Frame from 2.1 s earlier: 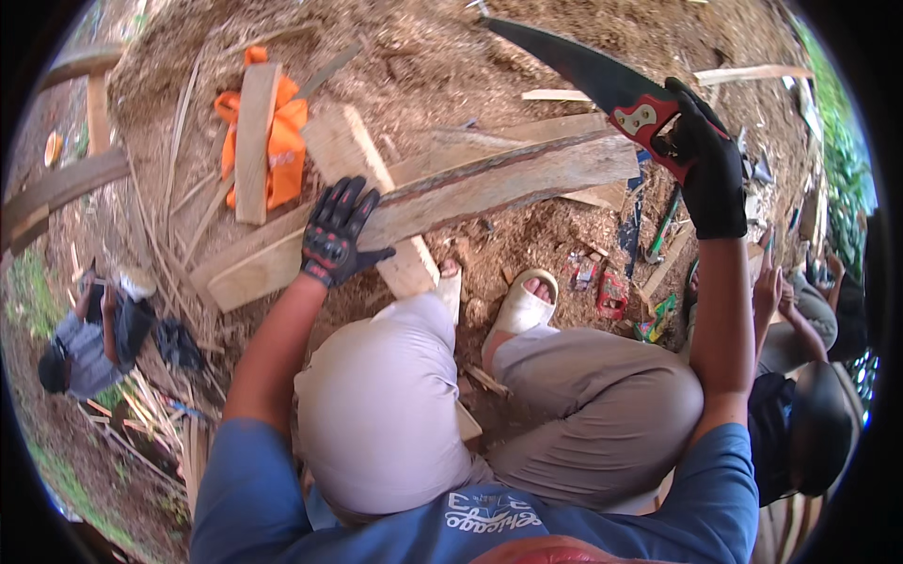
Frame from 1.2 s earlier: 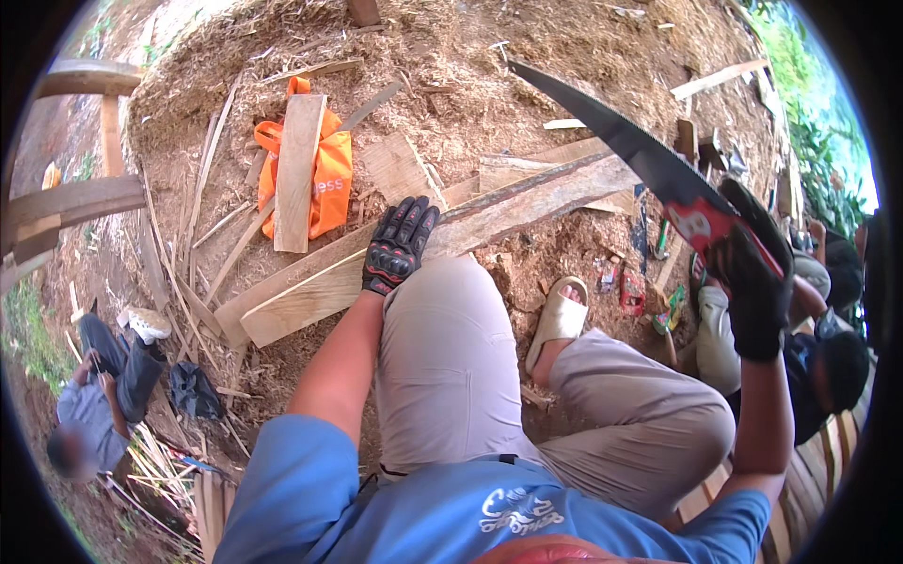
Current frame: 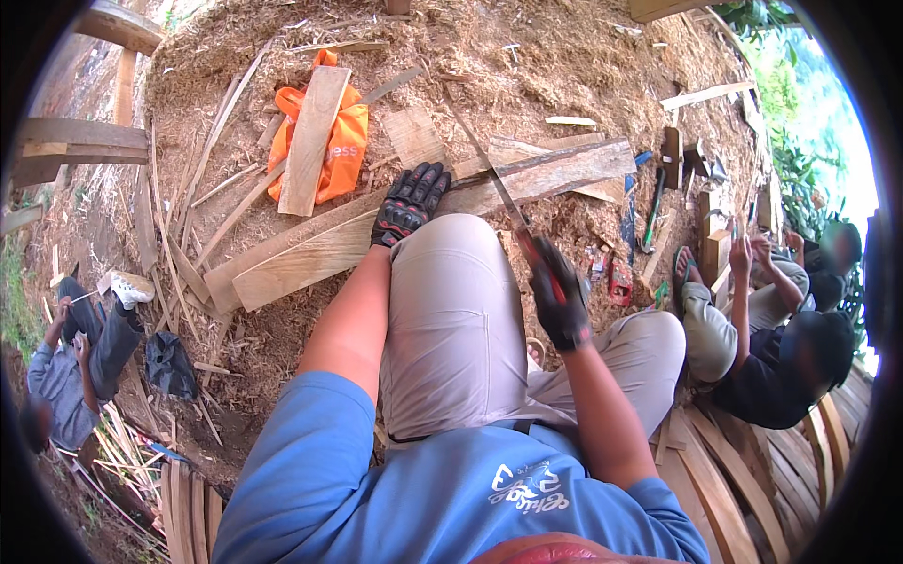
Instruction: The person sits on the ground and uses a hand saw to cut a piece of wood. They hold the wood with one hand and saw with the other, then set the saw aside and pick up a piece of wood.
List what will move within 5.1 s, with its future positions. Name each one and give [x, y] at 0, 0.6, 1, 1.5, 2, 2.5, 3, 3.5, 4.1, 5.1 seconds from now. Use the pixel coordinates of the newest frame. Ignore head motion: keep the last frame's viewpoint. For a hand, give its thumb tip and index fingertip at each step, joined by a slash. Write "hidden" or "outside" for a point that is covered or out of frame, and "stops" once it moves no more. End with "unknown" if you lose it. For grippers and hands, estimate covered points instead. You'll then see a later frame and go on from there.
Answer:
hand saw with red handle: [508, 202] [528, 248] [484, 155] [490, 162] [513, 201] [537, 222] [539, 237] [540, 264] [551, 277] [556, 270]
long wooden plank with bark edge: [440, 209] [435, 209] [443, 207] [448, 201] [449, 203] [437, 191] [441, 198] stops
left hand: [441, 209]/[446, 173] [437, 209]/[443, 174] [438, 207]/[448, 174] [434, 209]/[442, 173] [432, 206]/[444, 173] [415, 194]/[427, 164] [362, 200]/[343, 199] stops
right hand: [537, 275]/[537, 244] [556, 315]/[553, 290] [540, 194]/[534, 182] [528, 249]/[528, 212] [532, 272]/[548, 230] [558, 279]/[568, 249] [552, 312]/[569, 275] [558, 362]/[582, 309] [578, 347]/[586, 312] [590, 340]/[595, 310]

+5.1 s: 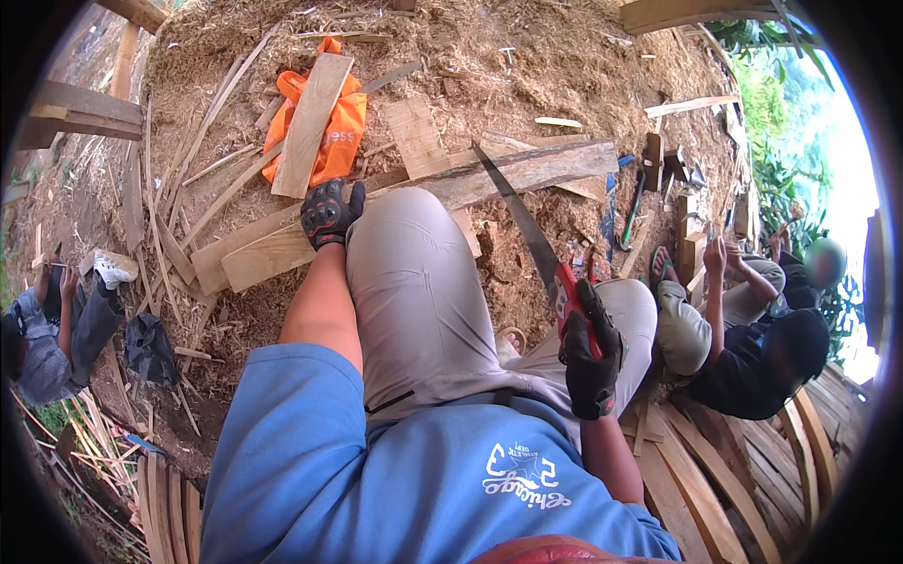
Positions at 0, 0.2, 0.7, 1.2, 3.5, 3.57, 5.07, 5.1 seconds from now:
hand saw with red handle: [543, 254] [546, 255] [483, 149] [525, 223] [497, 172] [499, 178] [494, 160] [493, 161]
right hand: [575, 319]/[580, 291] [575, 318]/[579, 290] [506, 180]/[510, 158] [555, 278]/[558, 252] [514, 215]/[521, 187] [524, 235]/[531, 208] [513, 212]/[519, 184] [508, 209]/[514, 182]

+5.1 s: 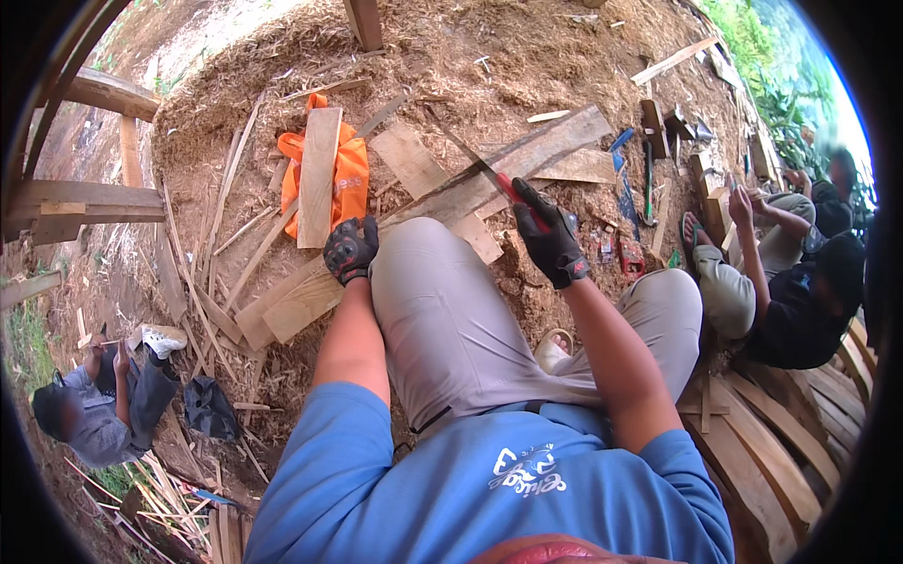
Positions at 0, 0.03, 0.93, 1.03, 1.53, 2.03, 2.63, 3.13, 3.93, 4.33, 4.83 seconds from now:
hand saw with red handle: [488, 171] [488, 172] [489, 177] [500, 172] [491, 176] [548, 234] [477, 171] [481, 162] [460, 151] [478, 155] [478, 154]
long wooden plank with bark edge: [442, 209] [441, 208] [445, 201] [451, 199] [455, 201] [457, 205] [456, 207] [460, 204] [454, 198] [427, 210] [442, 206]
left hand: [369, 220]/[354, 225] [367, 219]/[352, 225] [367, 226]/[356, 236] [372, 236]/[360, 244] [375, 231]/[358, 233] [377, 228]/[359, 230] [375, 229]/[358, 226] [378, 230]/[361, 226] [329, 277]/[302, 278] [336, 284]/[325, 293] [333, 285]/[317, 277]
right hand: [519, 216]/[518, 187] [515, 214]/[514, 187] [513, 215]/[503, 185] [525, 208]/[514, 178] [518, 211]/[511, 184] [601, 300]/[598, 262] [511, 209]/[505, 178] [518, 190]/[514, 171] [496, 165]/[493, 148] [522, 167]/[519, 155] [520, 169]/[514, 155]

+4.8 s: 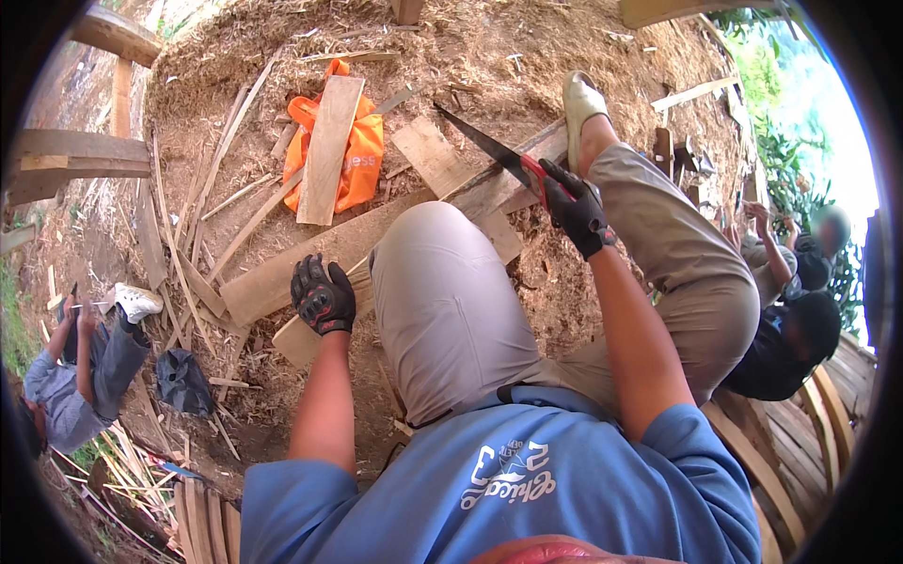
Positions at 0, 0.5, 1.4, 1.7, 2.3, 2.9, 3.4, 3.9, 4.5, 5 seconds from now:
hand saw with red handle: [508, 158] [508, 164] [509, 163] [508, 160] [510, 163] [515, 174] [514, 169] [554, 219] [539, 173] [534, 186]
long wooden plank with bark edge: [460, 202] [458, 206] [455, 211] [453, 207] [457, 206] [467, 202] [479, 208] [486, 188] [472, 164] [438, 182]
left hand: [333, 266]/[316, 255] [330, 254]/[311, 241] [331, 259]/[313, 243] [330, 256]/[314, 240] [331, 255]/[313, 240] [328, 252]/[311, 238] [420, 185]/[377, 168] [503, 211]/[449, 160] [501, 179]/[443, 137] [385, 258]/[369, 247]
right hand: [548, 182]/[543, 166] [544, 205]/[542, 182] [552, 198]/[549, 181] [554, 193]/[551, 177] [550, 192]/[548, 177] [533, 214]/[534, 188] [532, 208]/[532, 180] [579, 273]/[580, 244] [578, 216]/[571, 193] [573, 225]/[564, 200]

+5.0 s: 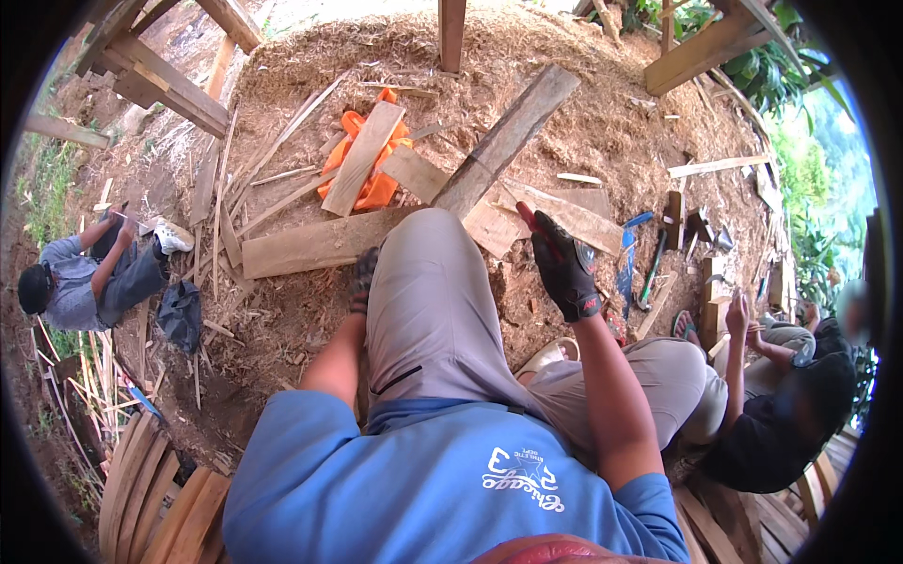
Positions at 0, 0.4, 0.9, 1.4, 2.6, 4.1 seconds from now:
hand saw with red handle: [508, 196] [518, 193] [512, 180] [508, 184] [518, 188] [499, 153]
left hand: [388, 265]/[379, 253] [401, 275]/[392, 258] [398, 282]/[391, 261] stops
right hand: [541, 237]/[537, 215] [565, 236]/[557, 208] [552, 211]/[548, 190] [553, 219]/[546, 189] [571, 240]/[573, 197] [539, 193]/[532, 164]

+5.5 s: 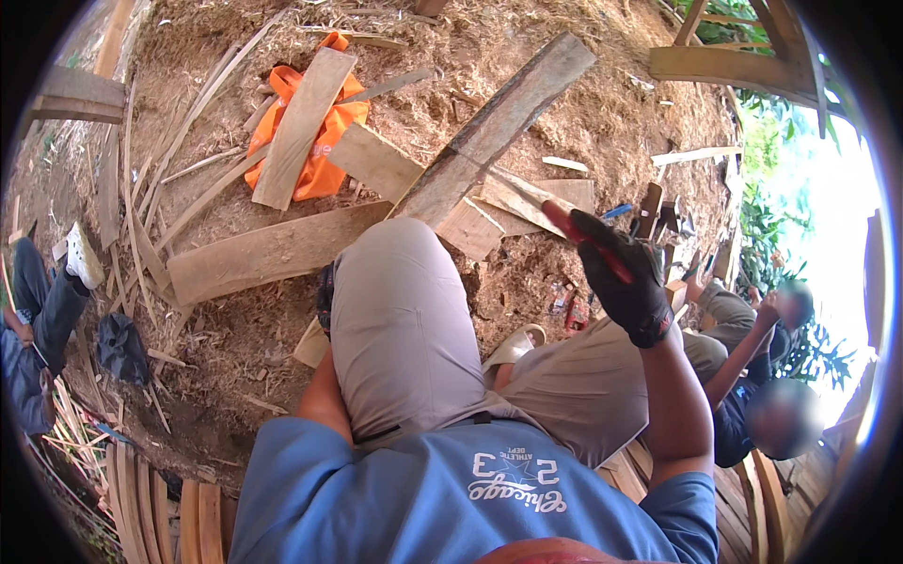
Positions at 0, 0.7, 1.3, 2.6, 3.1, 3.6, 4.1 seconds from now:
hand saw with red handle: [531, 193] [489, 186] [480, 195] [661, 299] [673, 320] [633, 315] [620, 319]
long wooden plank with bark edge: [426, 204] [410, 203] [396, 167] [479, 206] [469, 213] [487, 216] [489, 221]
left hand: [358, 289]/[342, 264] [356, 291]/[338, 266] [338, 260]/[325, 236] [467, 228]/[461, 202] [446, 236]/[439, 217] [466, 221]/[457, 200] [465, 221]/[447, 195]
right hand: [586, 250]/[579, 217] [534, 233]/[526, 200] [496, 240]/[487, 211] [677, 326]/[681, 293] [680, 360]/[683, 329] [636, 360]/[645, 333] [617, 364]/[629, 339]

